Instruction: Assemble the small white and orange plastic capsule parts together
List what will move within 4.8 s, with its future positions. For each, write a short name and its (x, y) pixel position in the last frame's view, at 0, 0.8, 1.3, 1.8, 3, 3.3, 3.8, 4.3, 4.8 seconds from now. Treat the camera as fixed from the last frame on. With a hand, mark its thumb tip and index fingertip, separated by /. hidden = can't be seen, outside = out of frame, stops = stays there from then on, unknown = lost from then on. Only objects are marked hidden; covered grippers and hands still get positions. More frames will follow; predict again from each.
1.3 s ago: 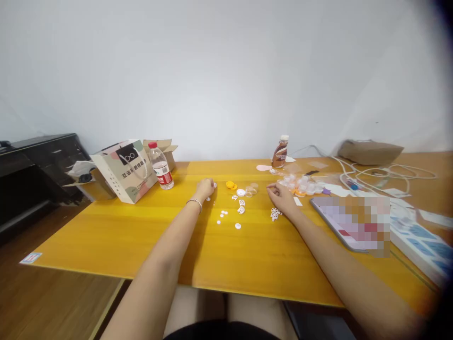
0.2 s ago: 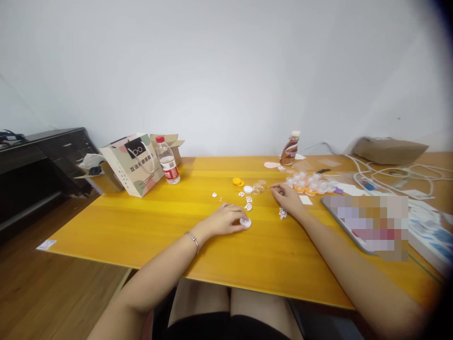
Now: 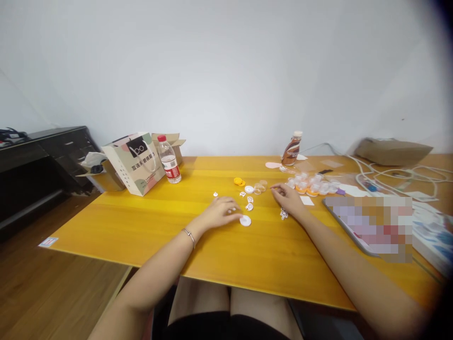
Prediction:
left hand: (241, 216)/(240, 211) (222, 199)/(222, 201) (238, 213)/(237, 213) (243, 215)/(241, 215) (239, 220)/(244, 218) (238, 223)/(244, 217) (238, 222)/(245, 218) (238, 221)/(243, 218) (239, 219)/(237, 221)
right hand: (272, 190)/(271, 190) (246, 225)/(246, 215) (242, 221)/(243, 216) (242, 220)/(243, 216) (241, 217)/(235, 215) (242, 217)/(237, 216) (241, 218)/(237, 217) (242, 217)/(239, 217) (242, 218)/(243, 219)

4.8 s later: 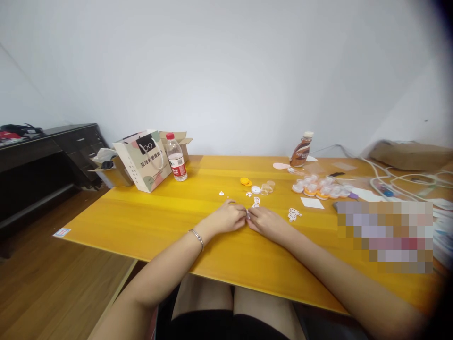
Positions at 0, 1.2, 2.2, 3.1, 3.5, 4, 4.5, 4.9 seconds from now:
white round capsule base: (248, 215) (250, 205) (250, 207) (252, 205) (249, 208) (251, 209) (248, 210) (245, 214)
tiny white plastic gear: (232, 217) (232, 217) (247, 205) hidden hidden hidden hidden hidden
left hand: (246, 219)/(243, 221) (244, 205)/(244, 202) (244, 210)/(244, 211) (238, 214)/(237, 209) (231, 210)/(233, 211) (240, 207)/(244, 208) (243, 206)/(244, 205) (244, 208)/(246, 210)
right hand: (248, 218)/(249, 220) (252, 204)/(253, 200) (250, 211)/(248, 202) (252, 209)/(252, 201) (251, 210)/(250, 202) (250, 211)/(249, 203) (248, 213)/(248, 202) (246, 215)/(246, 204)

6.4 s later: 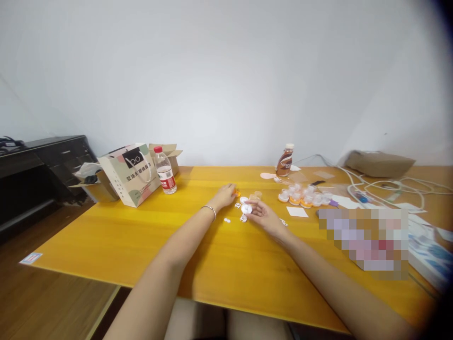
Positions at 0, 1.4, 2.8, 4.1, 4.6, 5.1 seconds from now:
white round capsule base: (246, 209) (238, 216) (237, 219) (237, 216) (237, 219) (235, 222)
orange round capsule cap: (236, 193) (235, 213) (235, 216) (220, 234) (221, 238) (221, 238)
left hand: (236, 193)/(238, 189) (239, 217)/(236, 214) (236, 220)/(232, 218) (219, 239)/(221, 231) (235, 223)/(234, 221) (233, 227)/(231, 223)
right hand: (246, 214)/(246, 203) (236, 223)/(238, 210) (233, 227)/(229, 217) (236, 224)/(236, 211) (233, 229)/(237, 216) (232, 230)/(236, 218)

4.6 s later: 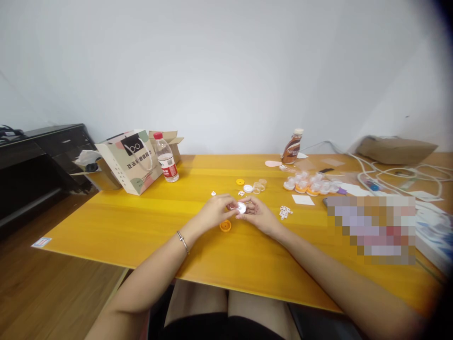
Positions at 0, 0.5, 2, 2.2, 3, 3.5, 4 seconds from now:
white round capsule base: (241, 208) (239, 210) (240, 207) (240, 208) (238, 213) (235, 228) (239, 233)
orange round capsule cap: (225, 226) (225, 226) (230, 204) (233, 204) (238, 210) (234, 225) (239, 230)
left hand: (239, 211)/(238, 209) (237, 215)/(235, 211) (230, 210)/(233, 203) (233, 211)/(233, 204) (235, 215)/(238, 211) (234, 233)/(237, 228) (245, 217)/(253, 212)
right hand: (237, 217)/(242, 204) (236, 218)/(240, 206) (238, 214)/(241, 204) (237, 215)/(240, 205) (236, 218)/(241, 210) (256, 198)/(258, 197) (272, 212)/(279, 206)

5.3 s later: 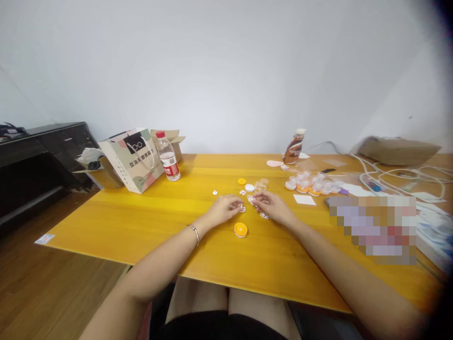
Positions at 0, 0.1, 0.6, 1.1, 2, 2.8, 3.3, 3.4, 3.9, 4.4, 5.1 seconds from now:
white patterned plastic frame: (253, 201) (251, 201) (244, 202) (243, 203) (244, 202) (248, 198) (247, 199) (247, 199) (248, 199) (245, 202) (244, 205)
right hand: (252, 201)/(253, 199) (251, 201)/(253, 199) (248, 203)/(248, 201) (247, 204)/(246, 204) (249, 202)/(248, 204) (251, 199)/(252, 195) (249, 201)/(249, 196) (249, 201)/(249, 197) (249, 201)/(247, 192) (247, 203)/(245, 198) (244, 207)/(240, 200)

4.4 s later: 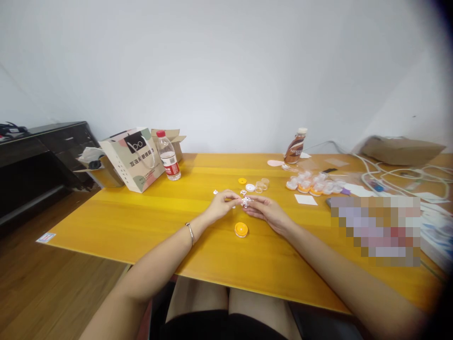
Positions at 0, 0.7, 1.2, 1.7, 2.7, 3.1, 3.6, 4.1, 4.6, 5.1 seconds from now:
white round capsule base: (241, 232) (241, 232) (241, 232) (241, 232) (242, 227) (243, 225) (242, 223) (243, 223) (240, 228) (241, 214)
orange round capsule cap: (241, 229) (241, 229) (241, 229) (241, 229) (242, 224) (243, 222) (242, 220) (243, 221) (240, 226) (241, 211)
white patterned plastic frame: (246, 202) (245, 204) (245, 203) (245, 205) (242, 214) (243, 216) (243, 217) (244, 217) (240, 221) (239, 207)
clear plastic capsule dome: (259, 186) (259, 186) (259, 186) (259, 186) (259, 186) (259, 186) (259, 186) (259, 186) (258, 188) (232, 193)
left hand: (243, 200)/(242, 202) (242, 201)/(241, 203) (244, 203)/(242, 201) (246, 202)/(244, 200) (245, 215)/(243, 213) (245, 217)/(242, 216) (245, 217)/(243, 217) (258, 192)/(258, 179) (263, 192)/(261, 188) (228, 191)/(228, 184)
right hand: (248, 203)/(245, 197) (245, 207)/(241, 200) (244, 207)/(241, 202) (245, 208)/(243, 201) (242, 229)/(243, 221) (243, 225)/(245, 220) (241, 225)/(245, 220) (244, 229)/(242, 219) (244, 235)/(238, 224) (241, 218)/(235, 209)

